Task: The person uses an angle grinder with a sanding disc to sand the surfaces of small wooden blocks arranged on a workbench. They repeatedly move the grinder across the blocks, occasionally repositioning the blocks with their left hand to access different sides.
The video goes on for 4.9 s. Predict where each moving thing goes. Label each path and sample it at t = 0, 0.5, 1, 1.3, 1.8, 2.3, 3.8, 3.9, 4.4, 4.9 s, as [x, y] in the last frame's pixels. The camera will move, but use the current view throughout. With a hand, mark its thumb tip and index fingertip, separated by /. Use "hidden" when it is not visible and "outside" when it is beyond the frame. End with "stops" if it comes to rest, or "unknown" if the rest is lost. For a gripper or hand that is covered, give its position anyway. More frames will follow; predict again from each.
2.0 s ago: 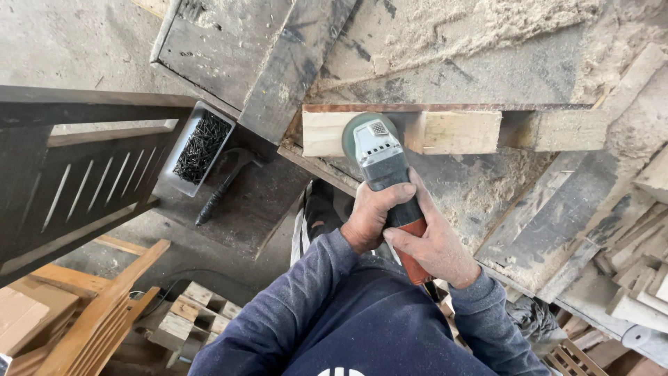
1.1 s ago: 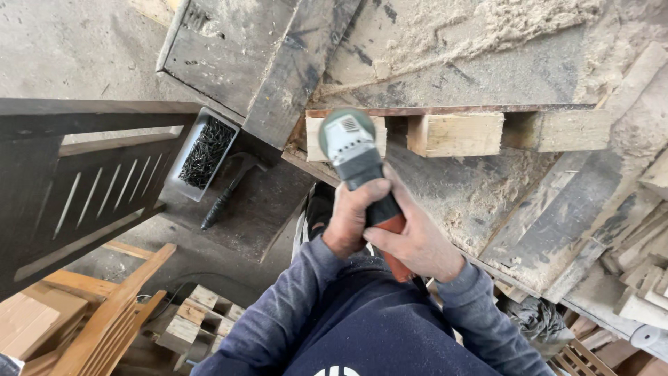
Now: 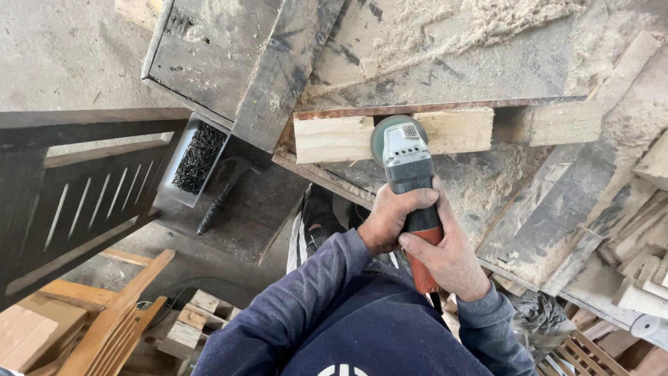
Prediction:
angle grinder with sanding disc: [411, 186] [333, 202] [380, 206] [406, 206] [335, 190] [367, 209] [342, 229] [354, 225] [432, 223] [464, 209]
left hand: [429, 193]/[430, 183] [345, 206]/[360, 197] [397, 209]/[398, 199] [427, 211]/[425, 198] [350, 195]/[359, 185] [386, 207]/[387, 195] [357, 230]/[360, 211] [369, 226]/[369, 211] [452, 227]/[446, 212] [481, 210]/[476, 199]
right hand: [402, 237]/[432, 175] [343, 256]/[349, 185] [387, 256]/[397, 189] [405, 256]/[426, 192] [342, 245]/[360, 174] [369, 254]/[380, 188] [366, 276]/[353, 202] [378, 273]/[367, 200] [445, 271]/[448, 203] [472, 256]/[482, 192]

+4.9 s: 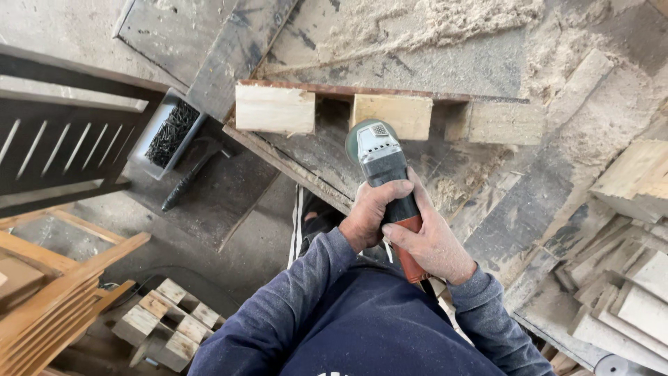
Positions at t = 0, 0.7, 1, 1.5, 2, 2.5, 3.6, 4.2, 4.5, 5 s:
angle grinder with sanding disc: [388, 183] [372, 144] [379, 157] [392, 147] [445, 157] [458, 157] [445, 144] [453, 157] [466, 163] [411, 157]
left hand: [405, 184]/[407, 176] [390, 151]/[395, 146] [398, 161]/[401, 156] [411, 155]/[414, 149] [465, 163]/[465, 157] [479, 163]/[477, 157] [466, 151]/[463, 148] [475, 166]/[472, 160] [484, 172]/[482, 168] [430, 164]/[431, 158]
right hand: [387, 228]/[408, 167] [372, 199]/[393, 140] [379, 204]/[399, 143] [391, 199]/[414, 137] [438, 203]/[468, 143] [448, 198]/[479, 143] [440, 190]/[466, 134] [445, 201]/[475, 147] [453, 207]/[488, 154] [411, 210]/[437, 144]

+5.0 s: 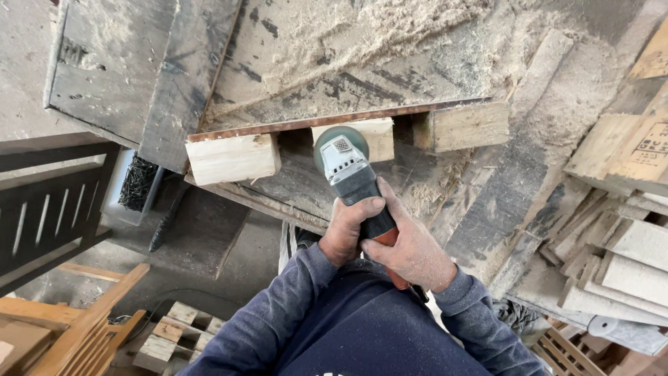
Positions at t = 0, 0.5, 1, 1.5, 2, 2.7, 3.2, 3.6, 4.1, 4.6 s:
angle grinder with sanding disc: [360, 193] [408, 196] [428, 198] [387, 195] [361, 220] [385, 227] [404, 224] [416, 225] [428, 213] [372, 211]
left hand: [377, 201]/[382, 189] [426, 206]/[427, 194] [448, 208]/[448, 196] [407, 201]/[408, 192] [378, 229]/[379, 213] [405, 237]/[401, 220] [428, 236]/[423, 219] [439, 238]/[433, 219] [450, 228]/[446, 211] [390, 221]/[390, 205]
right hand: [366, 247]/[384, 175] [402, 246]/[432, 182] [414, 245]/[447, 189] [382, 244]/[410, 182] [366, 271]/[382, 201] [392, 274]/[406, 211] [409, 273]/[425, 210] [416, 272]/[434, 212] [415, 262]/[448, 203] [372, 262]/[396, 196]

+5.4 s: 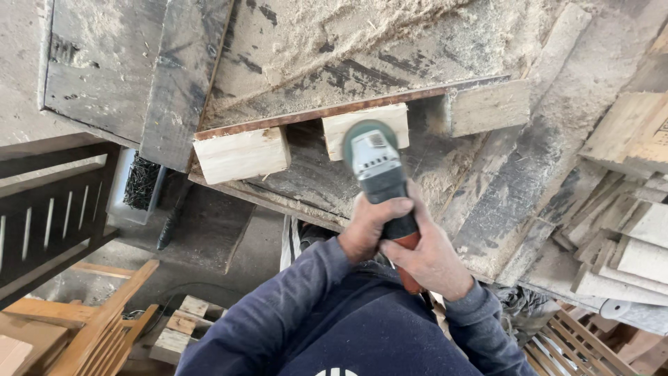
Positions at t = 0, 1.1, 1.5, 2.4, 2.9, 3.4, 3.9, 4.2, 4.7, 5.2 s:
angle grinder with sanding disc: [386, 192] [382, 206] [395, 205] [409, 181] [415, 193] [394, 201] [405, 190] [400, 175] [356, 203] [358, 197]
left hand: [407, 203]/[407, 189] [404, 212]/[404, 197] [420, 207]/[418, 192] [429, 205]/[427, 193] [436, 203]/[434, 192] [417, 208]/[414, 194] [431, 196]/[431, 184] [420, 185]/[420, 175] [378, 203]/[379, 189] [377, 212]/[379, 199]
right hand: [386, 246]/[409, 184] [381, 251]/[403, 188] [389, 245]/[411, 188] [401, 237]/[417, 196] [407, 240]/[428, 191] [394, 248]/[411, 182] [399, 235]/[419, 180] [393, 226]/[415, 165] [358, 251]/[370, 177] [362, 251]/[379, 183]

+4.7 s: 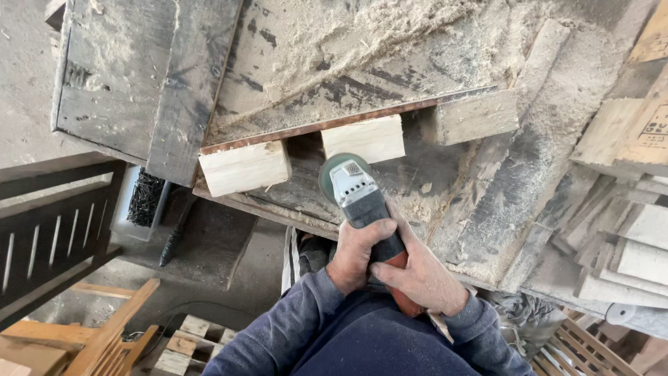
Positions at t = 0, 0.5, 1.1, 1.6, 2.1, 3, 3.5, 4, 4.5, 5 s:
angle grinder with sanding disc: [368, 217] [370, 212] [425, 207] [427, 221] [421, 216] [439, 214] [472, 268] [498, 275] [456, 230] [443, 221]
wooden board with three attached blocks: [361, 136] [361, 136] [361, 136] [361, 136] [361, 136] [361, 136] [349, 123] [326, 144] [330, 140] [330, 140]
left hand: [391, 216]/[390, 204] [389, 226]/[390, 213] [446, 214]/[442, 203] [451, 233]/[447, 217] [445, 226]/[442, 211] [379, 197]/[366, 184] [385, 133]/[408, 79] [369, 170]/[388, 106] [473, 249]/[467, 241] [465, 233]/[459, 226]
right hand: [372, 263]/[382, 192] [374, 264]/[389, 198] [424, 252]/[443, 195] [427, 268]/[444, 212] [422, 258]/[432, 213] [416, 234]/[436, 213] [439, 280]/[460, 265] [466, 289]/[489, 267] [439, 265]/[458, 225] [433, 272]/[459, 223]

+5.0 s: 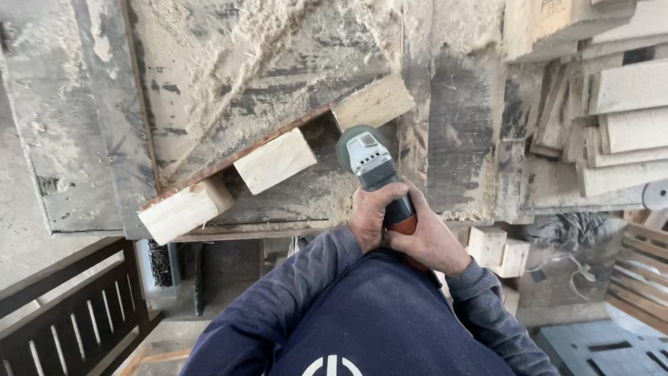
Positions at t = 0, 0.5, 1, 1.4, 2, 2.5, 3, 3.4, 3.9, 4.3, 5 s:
angle grinder with sanding disc: [382, 186] [380, 180] [386, 175] [389, 172] [402, 165] [412, 156] [424, 148] [435, 146] [401, 164] [401, 162] [398, 135]
left hand: [402, 189]/[402, 184] [399, 181]/[400, 177] [405, 177]/[406, 173] [407, 174]/[407, 168] [419, 169]/[421, 167] [432, 159]/[431, 154] [444, 150]/[442, 146] [454, 147]/[453, 145] [421, 166]/[413, 156] [422, 160]/[417, 155] [418, 134]/[414, 131]
right hand: [389, 238]/[405, 180] [387, 235]/[408, 175] [391, 231]/[412, 171] [393, 226]/[414, 170] [404, 220]/[430, 164] [414, 210]/[437, 157] [423, 200]/[445, 147] [431, 197]/[451, 147] [413, 220]/[423, 160] [417, 213]/[425, 152] [413, 192]/[424, 129]

